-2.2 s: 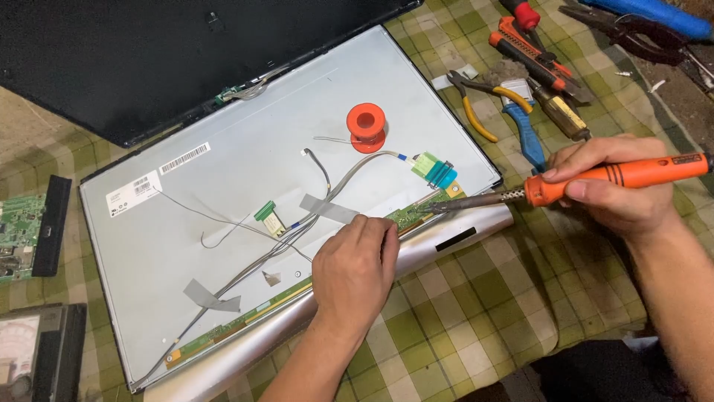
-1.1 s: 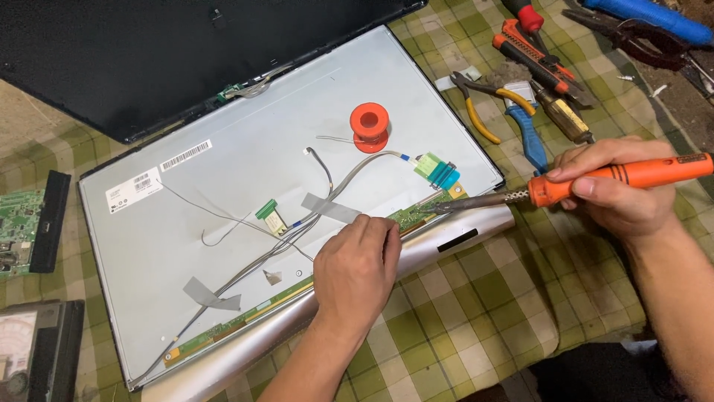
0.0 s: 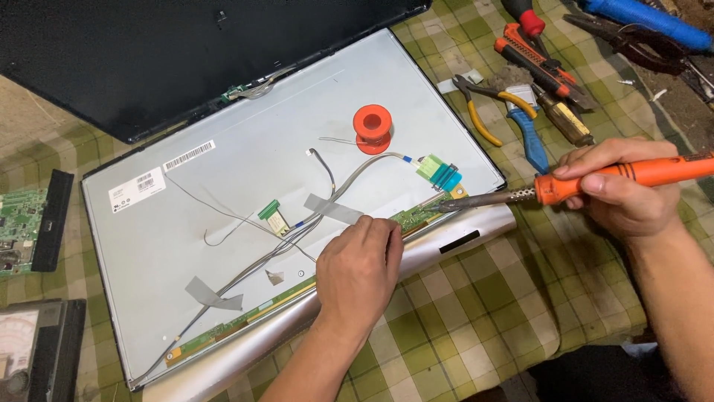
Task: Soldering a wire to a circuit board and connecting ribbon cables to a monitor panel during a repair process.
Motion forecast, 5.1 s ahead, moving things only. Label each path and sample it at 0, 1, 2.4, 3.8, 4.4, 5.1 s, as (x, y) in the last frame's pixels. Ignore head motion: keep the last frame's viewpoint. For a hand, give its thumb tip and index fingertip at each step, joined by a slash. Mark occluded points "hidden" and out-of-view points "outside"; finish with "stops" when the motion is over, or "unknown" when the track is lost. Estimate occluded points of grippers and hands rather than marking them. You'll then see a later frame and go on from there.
orange soldering iron: (576, 184) (591, 166) outside hidden hidden hidden
thin gray wire: (234, 218) (241, 212) (255, 221) (354, 216) (362, 209) (371, 202)
left hand: (392, 227)/(387, 236) (387, 232)/(387, 234) (392, 247)/(393, 251) (412, 247)/(409, 241) (439, 210)/(431, 201) (433, 211)/(432, 208)
right hand: (587, 185)/(566, 169) (616, 161)/(595, 144) outside (447, 192)/(444, 190) (460, 189)/(461, 192) (460, 185)/(469, 188)

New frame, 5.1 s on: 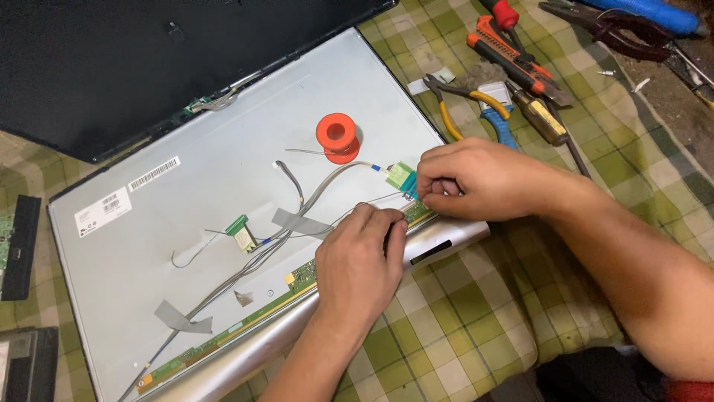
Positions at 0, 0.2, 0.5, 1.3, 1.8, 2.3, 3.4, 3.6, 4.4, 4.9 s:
orange and black utility knife: (514, 61) (514, 61) (514, 61) (514, 61) (514, 61) (514, 61) (510, 51) (516, 53) (572, 60) (492, 243)
left hand: (399, 224)/(399, 221) (398, 225)/(398, 222) (391, 229)/(393, 224) (389, 235)/(391, 220) (394, 233)/(403, 224) (395, 236)/(406, 218) (396, 242)/(410, 217) (397, 241)/(409, 217) (397, 240)/(411, 215) (396, 253)/(410, 224)
right hand: (427, 196)/(436, 198) (430, 199)/(438, 199) (433, 199)/(437, 201) (427, 192)/(437, 194) (433, 198)/(438, 199) (436, 197)/(438, 202) (524, 85)/(546, 52) (527, 86)/(552, 61) (630, 24)/(594, 31) (450, 214)/(448, 204)

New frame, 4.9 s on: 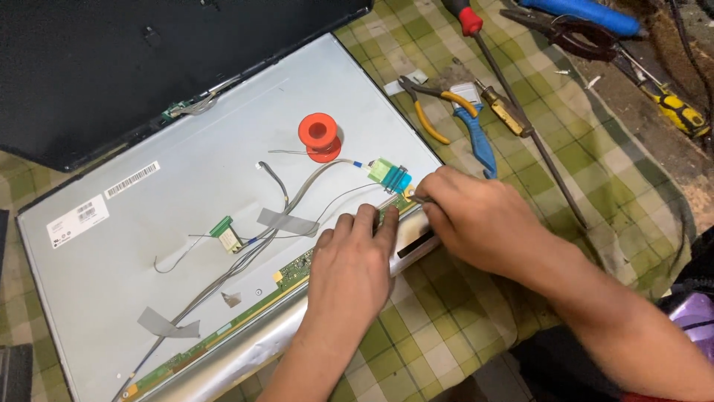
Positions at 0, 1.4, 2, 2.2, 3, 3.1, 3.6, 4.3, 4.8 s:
orange and black utility knife: (469, 229) hidden (477, 279) (484, 276) (484, 273) (483, 274) (481, 273) (477, 274) (475, 273)
thin gray wire: (318, 219) (321, 225) (322, 227) (322, 227) (327, 218) (294, 237) (319, 214) stops
left hand: (380, 244)/(392, 217) (374, 249)/(391, 217) (377, 246)/(389, 216) (377, 246)/(391, 216) (381, 228)/(390, 216) (375, 217)/(377, 209) (380, 223)/(379, 219) (380, 224)/(383, 219) (378, 229)/(381, 219)
right hand: (429, 204)/(426, 194) (423, 212)/(423, 213) (409, 213)/(419, 214) (407, 210)/(414, 214) (417, 211)/(425, 218) stops

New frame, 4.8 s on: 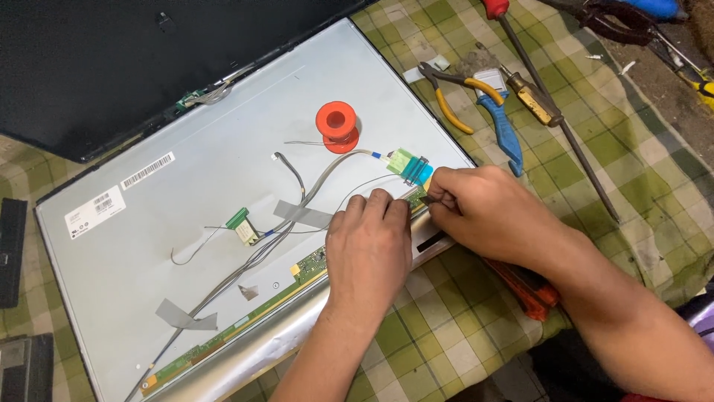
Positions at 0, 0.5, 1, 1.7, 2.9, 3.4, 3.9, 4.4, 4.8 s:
orange and black utility knife: (502, 271) (500, 275) (501, 274) (496, 234) (599, 74) (511, 163) (501, 98) (487, 107) (490, 168)
thin gray wire: (336, 207) (337, 206) (336, 206) (332, 196) hidden hidden (172, 266) stops
left hand: (396, 224)/(400, 213) (394, 221)/(398, 215) (397, 220)/(398, 215) (395, 221)/(393, 218) (381, 211)/(380, 200) (333, 200)/(360, 191) (120, 212)/outside (390, 222)/(380, 203) (388, 226)/(398, 205)
right hand: (440, 202)/(447, 213) (438, 203)/(450, 210) (436, 201)/(450, 210) (404, 173)/(404, 167) outside (436, 153)/(471, 88) (454, 92)/(477, 88) (469, 91)/(457, 83) (459, 184)/(443, 177)

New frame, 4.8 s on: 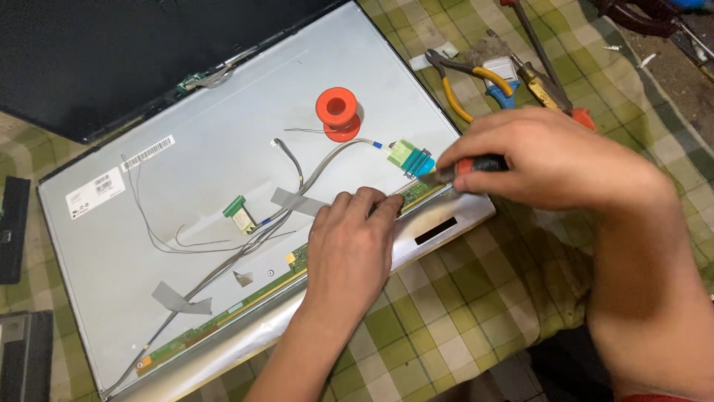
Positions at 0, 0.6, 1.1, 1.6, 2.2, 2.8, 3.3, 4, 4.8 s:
red solder spool: (338, 114) (338, 114) (338, 114) (338, 114) (338, 114) (338, 114) (338, 114) (338, 114) (335, 62)
orange and black utility knife: (491, 163) (492, 171) (489, 172) (495, 167) (529, 139) stops
left hand: (385, 219)/(396, 198) (386, 220)/(398, 196) (395, 210)/(397, 192) (406, 195)/(400, 193) (404, 194)/(393, 202) (395, 198)/(395, 199) (404, 201)/(392, 192) (259, 184)/(244, 158) (347, 48)/(324, 52)
right hand: (459, 179)/(444, 171) (454, 197)/(443, 182) (445, 194)/(436, 179) (445, 189)/(436, 172) (413, 184)/(409, 176) (415, 183)/(414, 186) (463, 93)/(461, 82) outside (524, 18)/outside

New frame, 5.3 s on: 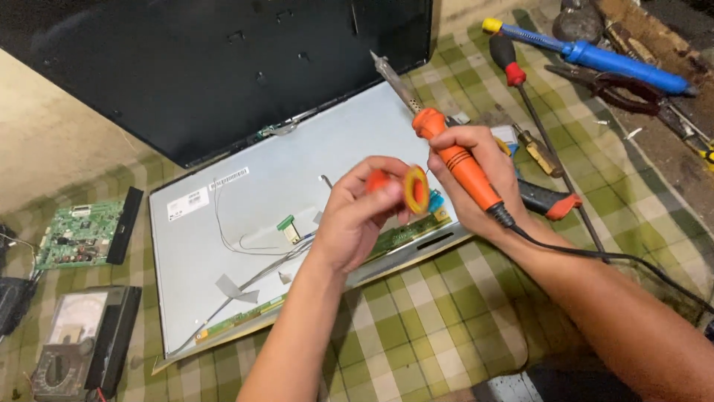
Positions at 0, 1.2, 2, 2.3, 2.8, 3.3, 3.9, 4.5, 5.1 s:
orange soldering iron: (441, 140) (510, 154) (503, 157) stops
red solder spool: (399, 189) (388, 234) stops
left hand: (400, 188)/(405, 169) (397, 226)/(401, 226) (403, 230)/(395, 225) stops
right hand: (434, 155)/(440, 138) (543, 115)/(546, 142) (520, 120)/(507, 139) stops

